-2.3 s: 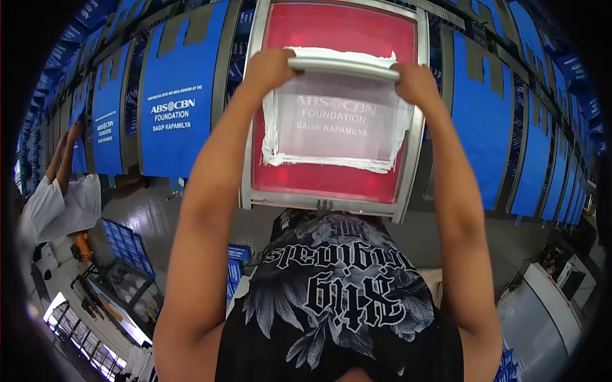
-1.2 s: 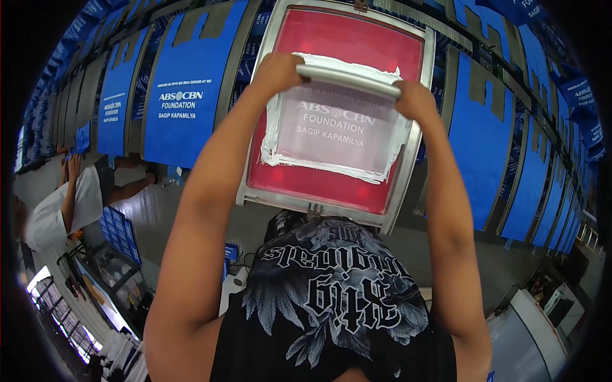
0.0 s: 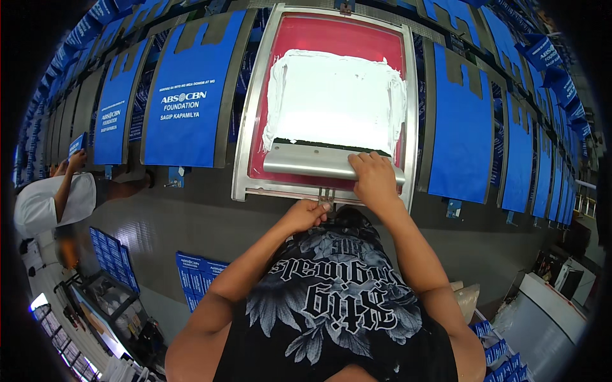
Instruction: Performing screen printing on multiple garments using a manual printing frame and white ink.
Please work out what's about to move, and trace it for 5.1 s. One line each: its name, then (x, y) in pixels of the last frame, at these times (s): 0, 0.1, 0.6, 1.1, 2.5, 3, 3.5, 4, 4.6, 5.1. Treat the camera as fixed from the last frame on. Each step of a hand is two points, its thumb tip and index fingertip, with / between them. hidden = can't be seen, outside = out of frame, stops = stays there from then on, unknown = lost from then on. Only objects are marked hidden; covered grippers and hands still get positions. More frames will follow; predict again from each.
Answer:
metal-handled squeegee: (332, 162) (332, 155) (336, 125) (424, 146) (459, 180) (450, 130) (453, 119) (453, 128) (457, 113) (452, 127)
aluminium printing frame with red screen: (331, 105) (329, 106) (327, 115) (412, 124) (440, 133) stops
left hand: (329, 204)/(322, 220) (328, 204)/(318, 220) (250, 138)/(241, 141) (340, 152)/(328, 142) (446, 176)/(444, 161) (422, 130)/(427, 118) (430, 115)/(428, 106) (427, 126)/(427, 114) (435, 111)/(432, 99) (428, 124)/(428, 113)
right hand: (362, 178)/(354, 159) (364, 164)/(359, 151) (388, 140)/(389, 131) (467, 164)/(466, 153) (481, 191)/(479, 179) (474, 142)/(470, 133) (478, 132)/(472, 120) (479, 142)/(474, 132) (481, 130)/(475, 120) (478, 142)/(472, 133)

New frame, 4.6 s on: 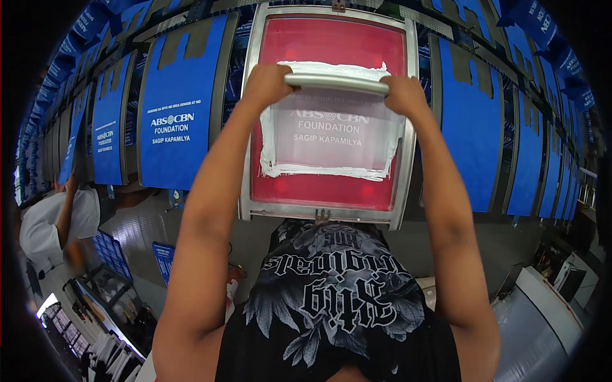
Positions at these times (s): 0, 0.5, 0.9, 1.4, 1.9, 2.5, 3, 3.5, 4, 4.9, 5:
metal-handled squeegee: (337, 83) (332, 103) (328, 54) (330, 64) (325, 171) (325, 157) (336, 158) (341, 154) (346, 151) (468, 166) (463, 164)
aluminium printing frame with red screen: (331, 113) (331, 113) (331, 113) (332, 113) (326, 113) (327, 126) (327, 126) (327, 126) (344, 120) (454, 147) (449, 148)
left hand: (292, 90)/(290, 76) (286, 109)/(286, 95) (276, 131)/(268, 124) (333, 229)/(332, 239) (326, 219)/(322, 230) (406, 381)/(399, 367) outside outside/(365, 364) (240, 158)/(235, 151) (407, 169)/(394, 159) (403, 169)/(389, 161)
right hand: (391, 97)/(382, 86) (387, 116)/(378, 105) (395, 65)/(382, 55) (373, 72)/(358, 56) (363, 182)/(359, 164) (391, 171)/(387, 154) (399, 168)/(400, 150) (402, 167)/(406, 150) (403, 166)/(407, 154) (501, 180)/(503, 167) (499, 176)/(499, 165)

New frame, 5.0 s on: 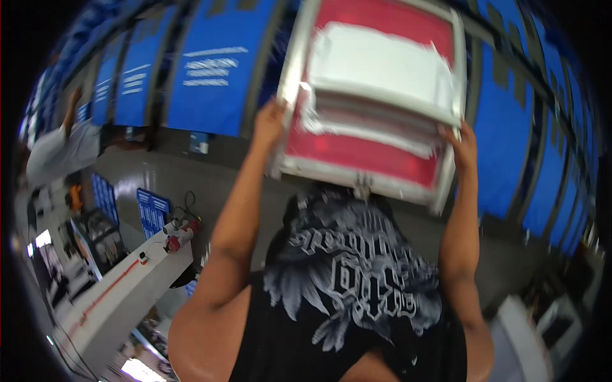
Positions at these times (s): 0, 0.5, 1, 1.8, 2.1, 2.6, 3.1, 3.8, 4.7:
metal-handled squeegee: (384, 109) (378, 110) (371, 134) (379, 86) (368, 143) (372, 126) (373, 107) (377, 27) (367, 149)
left hand: (285, 103)/(279, 98) (280, 98)/(278, 93) (318, 120)/(325, 111) (328, 84)/(332, 71) (305, 138)/(319, 123) (314, 119)/(324, 105) (319, 103)/(321, 86) (337, 29)/(316, 3) (358, 192)/(354, 202)
right hand: (443, 130)/(447, 118) (433, 133)/(439, 119) (430, 166)/(421, 146) (434, 113)/(427, 96) (426, 167)/(418, 150) (433, 154)/(424, 135) (433, 134)/(425, 117) (450, 53)/(434, 38) (400, 168)/(392, 148)

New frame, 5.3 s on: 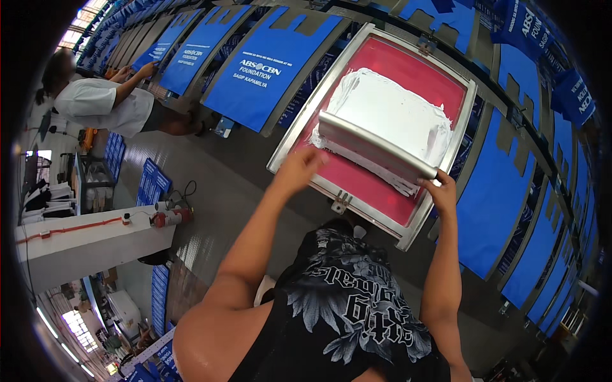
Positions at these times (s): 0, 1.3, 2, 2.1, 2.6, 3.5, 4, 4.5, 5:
metal-handled squeegee: (377, 150) (432, 164) (422, 201) (424, 198) (424, 187) (439, 146) (434, 158) (428, 175) (448, 108)
aluminium printing frame with red screen: (382, 130) (427, 154) stops
left hand: (323, 159)/(317, 158) (361, 140)/(353, 136) (395, 184)/(402, 169) (394, 179)/(399, 168) (381, 177)/(393, 165) (409, 137)/(409, 127) (401, 145)/(405, 137) (394, 158)/(399, 152) (407, 173)/(399, 167)
right hand: (421, 182)/(425, 172) (470, 191)/(471, 182) (457, 224)/(457, 210) (457, 224)/(456, 209) (457, 212)/(455, 198) (469, 174)/(465, 161) (464, 184)/(461, 173) (460, 198)/(457, 186) (484, 137)/(480, 126)

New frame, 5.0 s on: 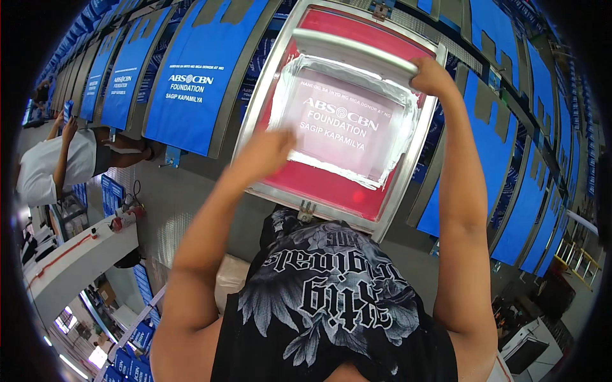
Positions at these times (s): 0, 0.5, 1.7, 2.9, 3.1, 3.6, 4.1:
metal-handled squeegee: (355, 53) (353, 60) (354, 135) (449, 179) (451, 183) (447, 223) (454, 172)
aluminium printing frame with red screen: (342, 115) (337, 114) (341, 121) (450, 175) (457, 173) (458, 168) (458, 168)
left hand: (293, 145)/(285, 140) (313, 225)/(307, 236) (249, 137)/(245, 128) (378, 171)/(366, 159) (368, 168)/(359, 157) (416, 214)/(421, 203) (417, 170)/(428, 156)
right hand: (412, 81)/(406, 68) (395, 81)/(385, 64) (413, 164)/(414, 155) (484, 205)/(485, 194) (481, 204)/(482, 197) (470, 239)/(471, 229) (480, 193)/(479, 183)

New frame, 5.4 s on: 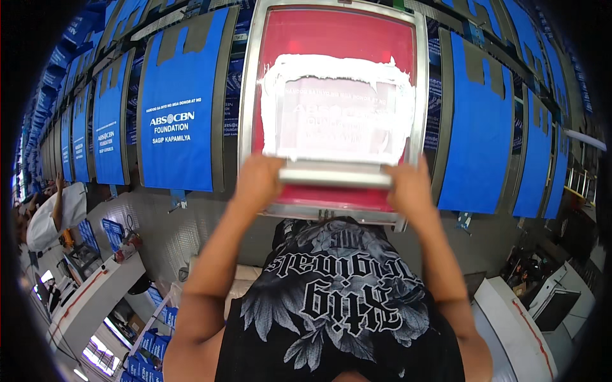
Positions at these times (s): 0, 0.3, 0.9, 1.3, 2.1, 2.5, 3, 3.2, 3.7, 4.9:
metal-handled squeegee: (335, 174) (344, 74) (344, 65) (340, 50) (338, 184) (344, 148) (350, 138) (374, 139) (375, 125) (378, 135)
aluminium printing frame with red screen: (336, 111) (336, 111) (336, 111) (336, 111) (337, 115) (341, 122) (339, 114) (359, 116) (367, 118) (370, 115)
left hand: (281, 169)/(284, 152) (294, 82)/(291, 71) (300, 76)/(294, 59) (312, 213)/(303, 218) (334, 222)/(330, 232) (320, 211)/(309, 216) (253, 160)/(251, 150) (285, 152)/(281, 143) (293, 142)/(288, 136) (332, 132)/(332, 124)
right hand: (399, 180)/(387, 162) (404, 98)/(394, 80) (406, 80)/(395, 70) (402, 64)/(393, 48) (377, 194)/(372, 184) (404, 169)/(405, 155) (414, 148)/(413, 138) (425, 154)/(425, 144) (425, 133)/(425, 124) (425, 142)/(418, 130)

